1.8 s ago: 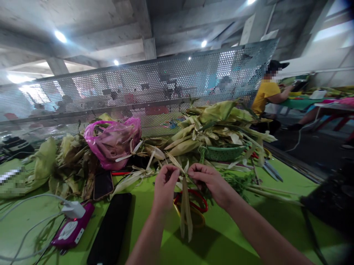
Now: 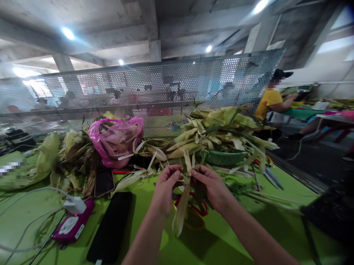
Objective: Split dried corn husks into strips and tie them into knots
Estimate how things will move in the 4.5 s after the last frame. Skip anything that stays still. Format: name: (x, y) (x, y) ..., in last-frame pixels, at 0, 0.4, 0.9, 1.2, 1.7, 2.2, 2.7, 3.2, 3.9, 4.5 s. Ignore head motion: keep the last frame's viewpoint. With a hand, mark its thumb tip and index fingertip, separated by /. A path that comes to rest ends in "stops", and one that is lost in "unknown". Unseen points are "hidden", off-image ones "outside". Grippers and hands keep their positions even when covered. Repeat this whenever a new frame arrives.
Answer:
pale corn husk strip bundle: (185, 194) (186, 198) (181, 194) (176, 193) (171, 196) (166, 192) (160, 189) (163, 188) (167, 191) (166, 188)
red and yellow scissors: (189, 206) (189, 206) (189, 206) (189, 206) (189, 206) (182, 208) (213, 232) (194, 218) (192, 206) (184, 205)
left hand: (181, 172)/(182, 171) (191, 178)/(188, 180) (182, 173)/(180, 176) (183, 175)/(180, 178) (179, 171)/(175, 177) (172, 169)/(168, 175) (160, 165)/(160, 171) (163, 165)/(161, 172) (165, 165)/(164, 172) (168, 165)/(166, 169)
right hand: (190, 171)/(192, 172) (190, 172)/(189, 171) (186, 177)/(187, 181) (187, 175)/(188, 180) (196, 169)/(198, 174) (200, 221)/(186, 205) (215, 244)/(202, 223) (187, 222)/(183, 200) (185, 201)/(183, 194) (188, 203)/(180, 192)

